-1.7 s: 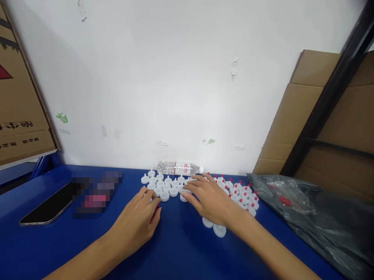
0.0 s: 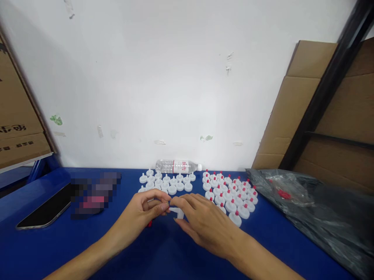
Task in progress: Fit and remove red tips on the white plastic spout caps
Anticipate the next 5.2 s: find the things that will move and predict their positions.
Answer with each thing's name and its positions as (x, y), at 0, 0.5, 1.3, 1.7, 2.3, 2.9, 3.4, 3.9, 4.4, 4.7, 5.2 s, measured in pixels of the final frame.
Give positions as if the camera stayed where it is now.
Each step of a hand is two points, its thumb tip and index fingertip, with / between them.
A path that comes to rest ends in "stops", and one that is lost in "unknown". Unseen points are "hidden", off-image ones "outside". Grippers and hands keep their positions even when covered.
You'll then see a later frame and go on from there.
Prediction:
white spout cap: (179, 212) (179, 208) (175, 214) (188, 200) hidden hidden hidden hidden hidden hidden hidden
small red tip: (169, 205) (170, 203) (168, 211) (181, 190) hidden hidden hidden hidden hidden hidden hidden
left hand: (172, 203)/(171, 203) (172, 201)/(171, 201) (170, 209)/(167, 227) (168, 207)/(165, 221) (157, 208)/(159, 214) (160, 210)/(162, 217) stops
right hand: (179, 221)/(169, 205) (178, 213)/(173, 206) (180, 217)/(174, 223) (183, 204)/(182, 200) (217, 168)/(230, 189) (215, 171)/(227, 190) (213, 172)/(227, 190) (214, 171)/(226, 190) (211, 177)/(218, 191) (210, 179)/(218, 192) (213, 174)/(217, 185)

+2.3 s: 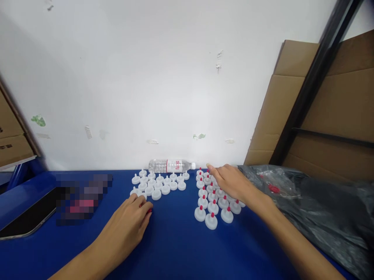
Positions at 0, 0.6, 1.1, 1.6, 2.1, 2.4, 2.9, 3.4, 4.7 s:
right hand: (208, 166)/(221, 186) (206, 169)/(219, 187) (205, 170)/(219, 187) (206, 170)/(218, 188) (203, 175)/(211, 189) (202, 177)/(210, 190) (205, 172)/(209, 183) (206, 170)/(208, 167) (211, 177)/(214, 178)

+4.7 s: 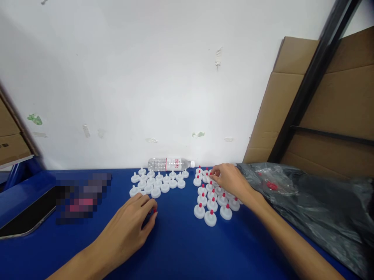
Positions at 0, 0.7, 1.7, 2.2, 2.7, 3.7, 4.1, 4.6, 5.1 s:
white spout cap: (181, 184) (181, 184) (181, 184) (181, 184) (180, 184) (166, 215) (169, 211) (170, 201) (168, 211)
left hand: (154, 211)/(154, 217) (155, 211)/(155, 217) (154, 210)/(155, 217) (154, 211)/(155, 217) (153, 210)/(157, 214) (158, 205)/(162, 203) (158, 205)/(166, 206) (157, 206)/(164, 203) (157, 213)/(156, 229)
right hand: (209, 175)/(213, 176) (198, 176)/(193, 174) (196, 176)/(201, 187) (197, 176)/(203, 189) (177, 192)/(177, 180) (164, 223)/(161, 218) (168, 213)/(165, 217) (169, 209)/(169, 215) (167, 220)/(171, 230)

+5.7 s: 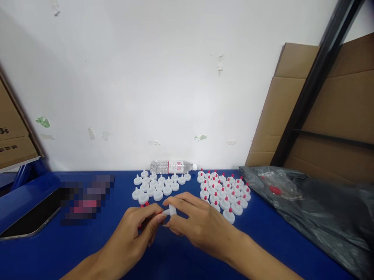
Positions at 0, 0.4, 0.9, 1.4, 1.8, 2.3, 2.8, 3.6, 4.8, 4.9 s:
white spout cap: (172, 212) (190, 219) (210, 227) (231, 235) stops
white spout cap: (187, 177) (187, 177) (187, 177) (187, 177) (187, 177) (185, 178) (184, 169) (174, 211) (171, 223) (169, 223)
small red tip: (162, 214) (181, 218) (206, 223) (233, 229) stops
left hand: (165, 214)/(157, 235) (158, 212)/(152, 229) (159, 213)/(154, 231) (158, 214)/(153, 232) (154, 206)/(159, 213) (149, 213)/(151, 215) (155, 211)/(157, 217) (158, 209)/(165, 207) (160, 217)/(157, 234) (160, 217)/(160, 232)
right hand: (170, 221)/(170, 227) (220, 181)/(200, 176) unknown

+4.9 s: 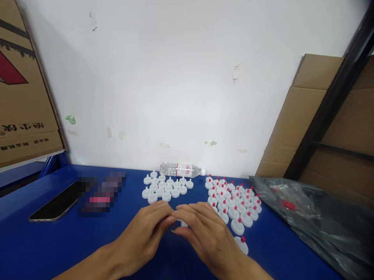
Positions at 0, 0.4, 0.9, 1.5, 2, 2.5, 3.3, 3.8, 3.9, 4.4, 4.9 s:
white spout cap: (167, 196) (167, 196) (167, 196) (178, 214) (188, 212) (185, 217) (184, 219) (184, 219) (183, 219) (183, 219) (187, 215)
left hand: (173, 216)/(172, 231) (166, 204)/(166, 212) (162, 210)/(173, 192) (174, 210)/(180, 206) (163, 207)/(159, 213) (159, 212)/(157, 218) (158, 212)/(156, 219) (158, 212)/(156, 219) (158, 212)/(156, 221) (160, 214)/(156, 221) (173, 215)/(178, 214)
right hand: (180, 227)/(174, 216) (185, 219)/(177, 222) (183, 221)/(179, 219) (177, 229)/(178, 204) (186, 215)/(183, 203) (182, 222)/(179, 207) (181, 224)/(179, 210) (182, 225)/(179, 210) (182, 224)/(178, 210) (182, 225)/(178, 212) (186, 220)/(182, 207)

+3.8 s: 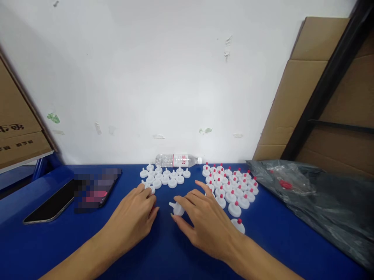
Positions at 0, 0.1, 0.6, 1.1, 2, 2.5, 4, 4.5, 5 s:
white spout cap: (178, 208) (177, 209) (177, 209) (182, 204) (180, 214) (180, 223) (187, 208) (190, 201) (192, 202)
white spout cap: (150, 190) (150, 190) (150, 190) (150, 190) (150, 190) (150, 190) (150, 190) (151, 191) (175, 202)
small red tip: hidden hidden hidden (169, 204) (170, 209) (173, 215) hidden hidden hidden
left hand: (153, 204)/(152, 211) (153, 205)/(152, 213) (155, 206)/(152, 213) (167, 207)/(172, 205) (171, 209)/(166, 226) (173, 215)/(164, 236) (142, 198)/(165, 190) (149, 184)/(149, 187) (165, 197)/(167, 199)
right hand: (176, 215)/(172, 200) (176, 214)/(172, 201) (176, 215)/(172, 203) (180, 209)/(176, 197) (174, 223)/(174, 211) (174, 229)/(175, 219) (187, 211)/(187, 209) (191, 201)/(191, 204) (177, 212)/(175, 187)

